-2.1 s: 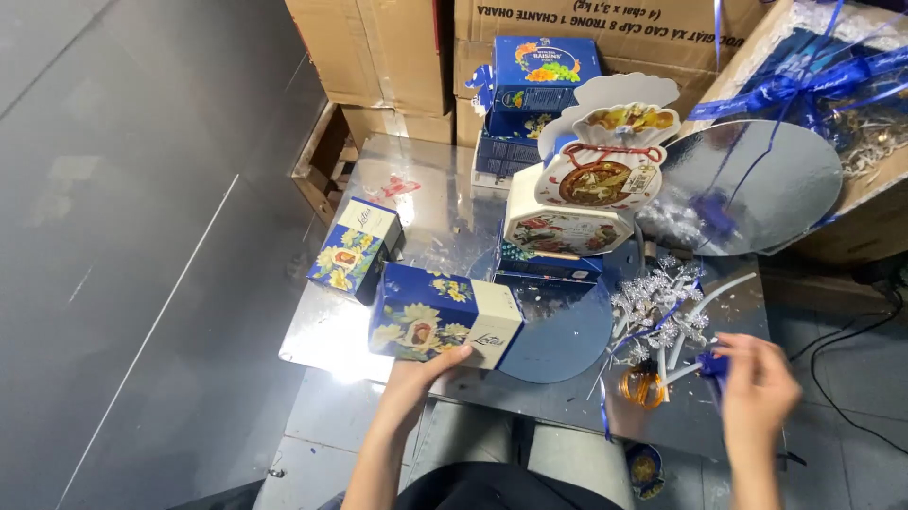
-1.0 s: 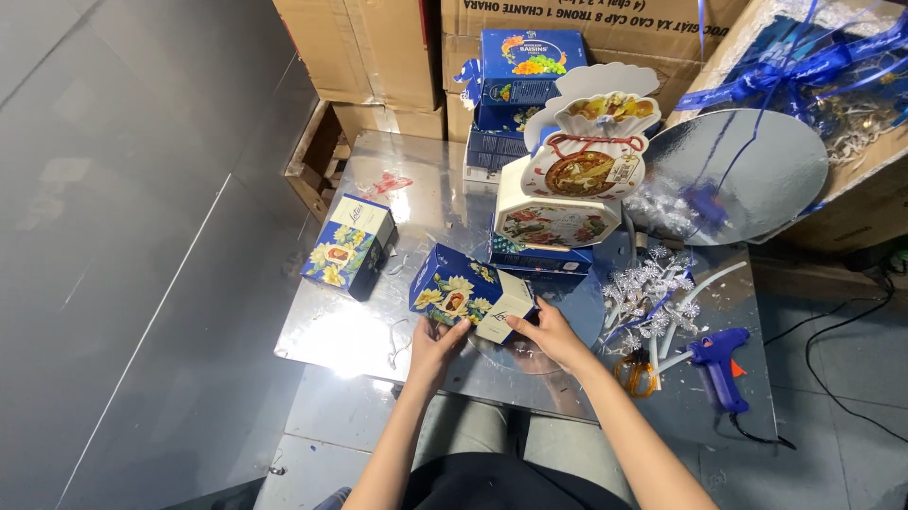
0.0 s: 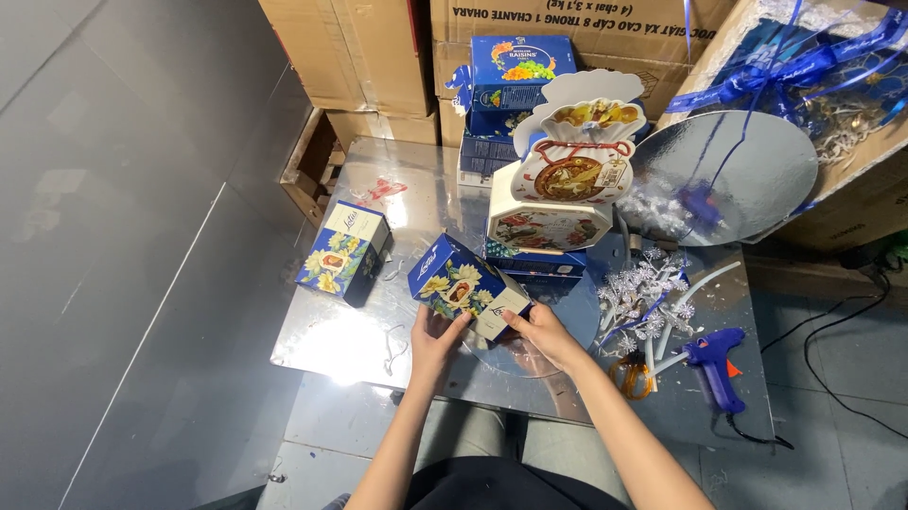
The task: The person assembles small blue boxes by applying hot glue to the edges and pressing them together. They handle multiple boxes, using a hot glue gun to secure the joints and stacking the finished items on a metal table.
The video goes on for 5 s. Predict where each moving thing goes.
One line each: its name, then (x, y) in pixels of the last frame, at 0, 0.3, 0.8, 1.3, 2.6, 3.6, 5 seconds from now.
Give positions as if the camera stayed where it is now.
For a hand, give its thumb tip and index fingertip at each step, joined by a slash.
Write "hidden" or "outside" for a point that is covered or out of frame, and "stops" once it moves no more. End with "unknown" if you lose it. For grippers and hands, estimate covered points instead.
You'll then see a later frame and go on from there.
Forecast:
left hand: (470, 312)/(435, 283) (470, 312)/(434, 283) (473, 308)/(437, 279) (472, 305)/(434, 275) (484, 327)/(455, 297) stops
right hand: (495, 312)/(499, 301) (494, 312)/(497, 302) (491, 303)/(496, 306) (489, 307)/(494, 306) (495, 297)/(504, 309) (578, 262)/(593, 252) (576, 260)/(588, 251)

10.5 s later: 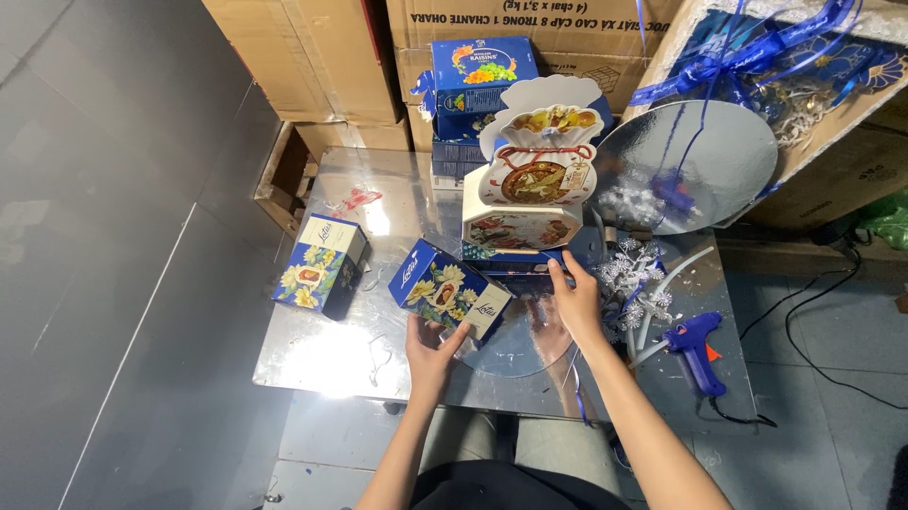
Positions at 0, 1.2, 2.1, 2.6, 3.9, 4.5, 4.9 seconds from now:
left hand: (476, 323)/(440, 313) (476, 326)/(431, 297) (477, 322)/(435, 302) (467, 324)/(430, 298) (479, 317)/(421, 287) (482, 319)/(426, 287) (488, 335)/(433, 292)
right hand: (546, 262)/(560, 251) (552, 261)/(563, 251) (549, 262)/(561, 251) (515, 339)/(494, 312) (546, 313)/(527, 307) (486, 322)/(494, 326) (487, 323)/(490, 328)

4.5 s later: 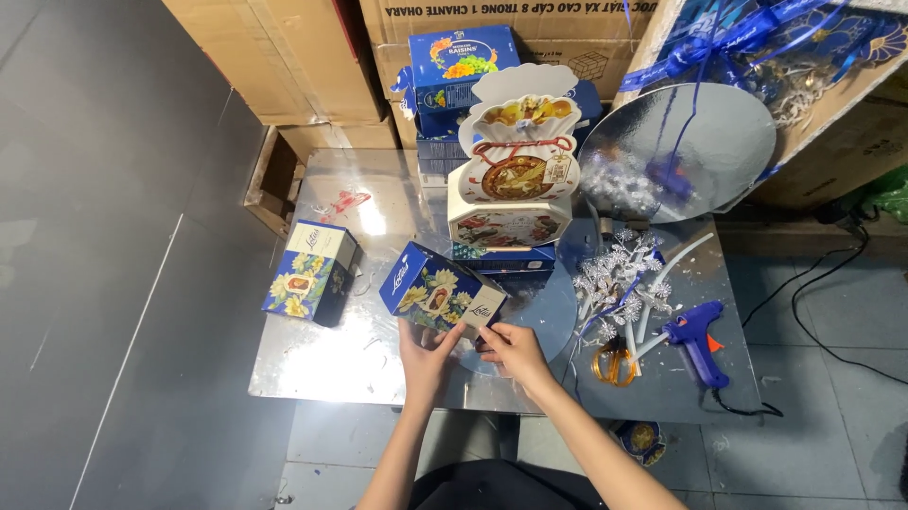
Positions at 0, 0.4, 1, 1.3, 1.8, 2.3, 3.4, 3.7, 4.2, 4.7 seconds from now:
left hand: (473, 322)/(416, 290) (481, 337)/(424, 295) (481, 336)/(438, 302) (482, 335)/(439, 301) (482, 335)/(435, 299) (476, 330)/(429, 295) stops

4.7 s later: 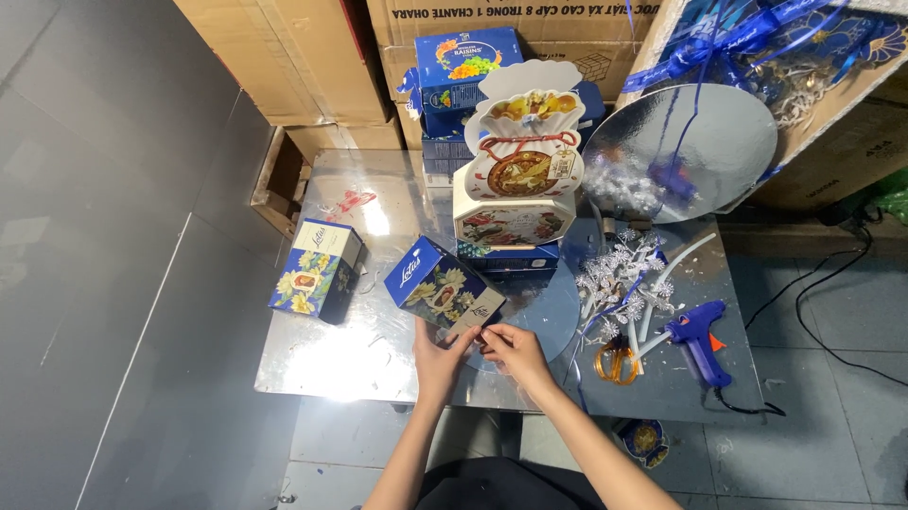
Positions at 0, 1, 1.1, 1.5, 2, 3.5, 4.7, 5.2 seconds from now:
left hand: (483, 326)/(428, 297) (489, 328)/(431, 297) (490, 328)/(434, 296) (488, 327)/(432, 296) (487, 330)/(429, 298) (492, 334)/(437, 302) (494, 330)/(446, 308) (483, 329)/(442, 312)
right hand: (483, 331)/(482, 330) (552, 269)/(558, 257) (552, 269)/(555, 260) (555, 268)/(555, 266) (552, 272)/(560, 263) (550, 289)/(559, 266) (555, 296)/(560, 273) (536, 302)/(538, 282)

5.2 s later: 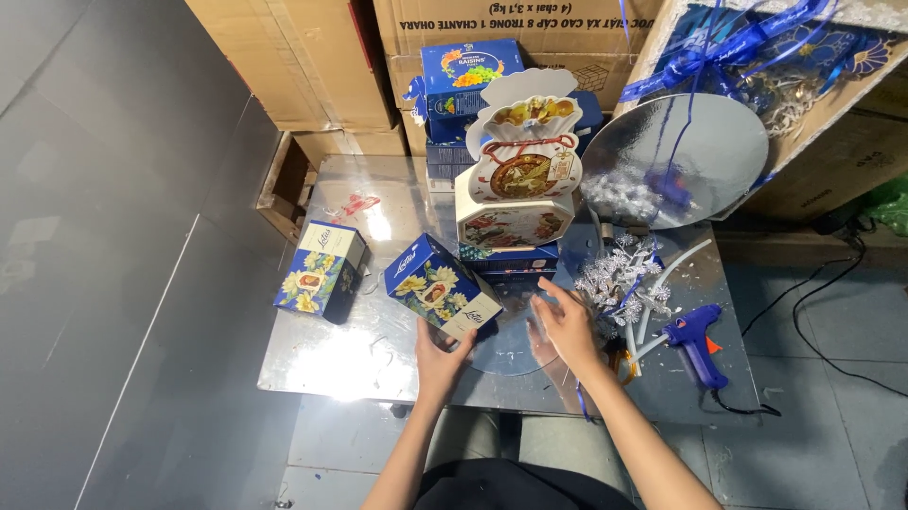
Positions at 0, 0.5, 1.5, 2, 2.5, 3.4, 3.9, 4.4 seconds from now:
blue and cream floral Lotus box: (321, 271) (321, 271) (321, 271) (321, 271) (321, 271) (321, 271) (321, 271) (258, 261)
left hand: (485, 327)/(445, 311) (490, 329)/(446, 322) (492, 331)/(444, 316) (481, 343)/(423, 313) (412, 355)/(396, 333) (400, 343)/(392, 326) (336, 309)/(253, 291) (293, 327)/(186, 323)
right hand: (537, 303)/(539, 284) (523, 320)/(520, 302) (526, 321)/(518, 305) (537, 324)/(530, 307) (649, 239)/(633, 244) (615, 25)/outside unknown

